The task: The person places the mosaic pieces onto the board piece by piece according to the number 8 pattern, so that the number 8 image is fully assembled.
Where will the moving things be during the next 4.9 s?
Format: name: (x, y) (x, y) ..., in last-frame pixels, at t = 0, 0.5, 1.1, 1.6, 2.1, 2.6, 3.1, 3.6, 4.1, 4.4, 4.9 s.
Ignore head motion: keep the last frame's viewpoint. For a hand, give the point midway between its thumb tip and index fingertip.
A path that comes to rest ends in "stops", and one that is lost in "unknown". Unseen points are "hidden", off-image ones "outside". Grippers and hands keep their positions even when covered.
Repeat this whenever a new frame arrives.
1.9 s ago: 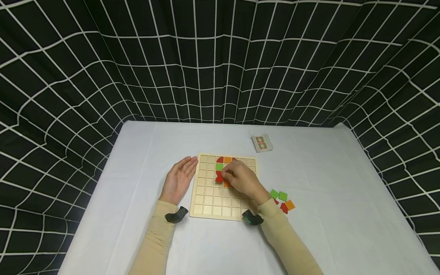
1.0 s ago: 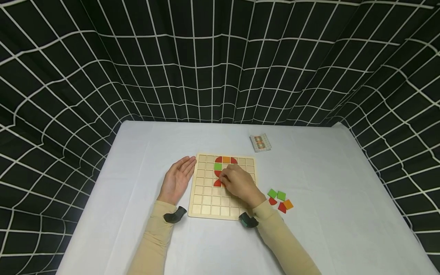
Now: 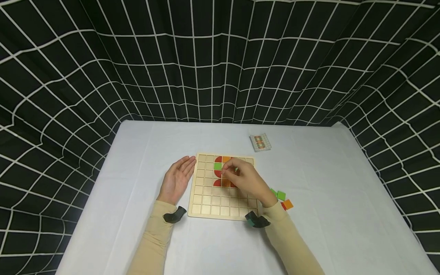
green square mosaic piece: (273, 192) (273, 192) (273, 192) (273, 192) (272, 194) (270, 190) (269, 187) (268, 186) (266, 178) (260, 177) (250, 178)
right hand: (227, 173) (248, 167) (270, 169) (279, 181) (276, 192) (275, 190) (272, 187) (270, 186) (268, 178) (263, 178) (252, 179)

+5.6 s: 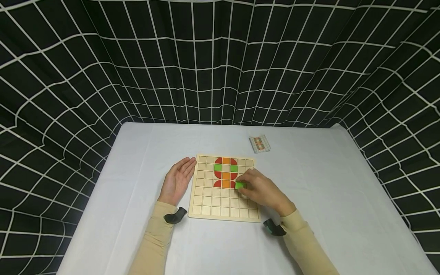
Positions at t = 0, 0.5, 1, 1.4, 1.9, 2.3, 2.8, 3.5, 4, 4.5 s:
green square mosaic piece: (239, 186) (235, 190) stops
right hand: (241, 187) (237, 191) (237, 193) (237, 194) (237, 194) (237, 193) (238, 194) (253, 186) (267, 180) (277, 181)

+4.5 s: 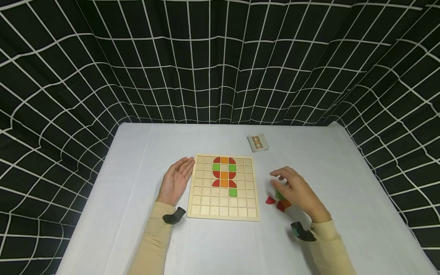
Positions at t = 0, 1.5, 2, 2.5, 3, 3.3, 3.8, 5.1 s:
green square mosaic piece: (279, 196) (279, 193) (280, 194) (281, 193) (276, 186) (273, 182) (268, 178) (241, 171)
right hand: (276, 179) (283, 192) (284, 196) (285, 196) (284, 188) (281, 183) (274, 177) (247, 170)

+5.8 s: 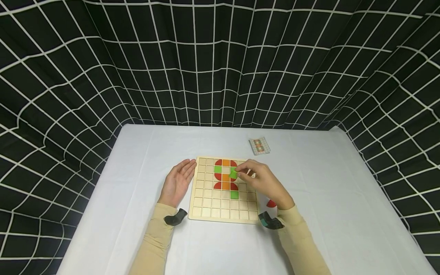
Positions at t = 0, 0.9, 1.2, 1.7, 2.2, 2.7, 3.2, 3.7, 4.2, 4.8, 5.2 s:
green square mosaic piece: (234, 175) (223, 183) (220, 185) (219, 190) (218, 193) stops
right hand: (241, 174) (229, 182) (227, 184) (226, 188) (224, 191) (222, 193) (222, 195) (228, 192) (252, 196) (286, 197) (288, 206)

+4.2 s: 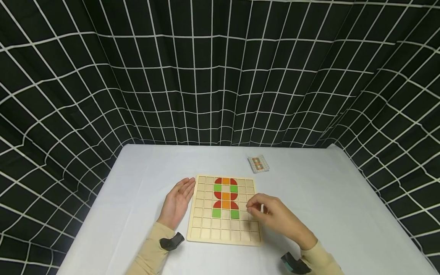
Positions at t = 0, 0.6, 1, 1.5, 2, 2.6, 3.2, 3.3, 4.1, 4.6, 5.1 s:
orange square mosaic piece: (289, 225) (289, 225) (289, 226) (289, 226) (287, 224) (281, 214) (264, 201) (259, 200) (240, 208) (239, 210) (236, 215)
right hand: (251, 210) (286, 211) (288, 222) (291, 228) (289, 227) (286, 213) (272, 201) (267, 200) (246, 207) (245, 209) (242, 213)

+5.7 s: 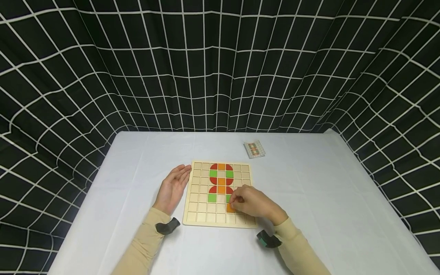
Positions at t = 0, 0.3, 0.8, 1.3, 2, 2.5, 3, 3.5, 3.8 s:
orange square mosaic piece: (231, 208) (231, 209) (231, 209) (231, 208) (221, 208) stops
right hand: (236, 207) (235, 207) (235, 207) (235, 206) (226, 206) (226, 206) (232, 195) (255, 185) (267, 190)

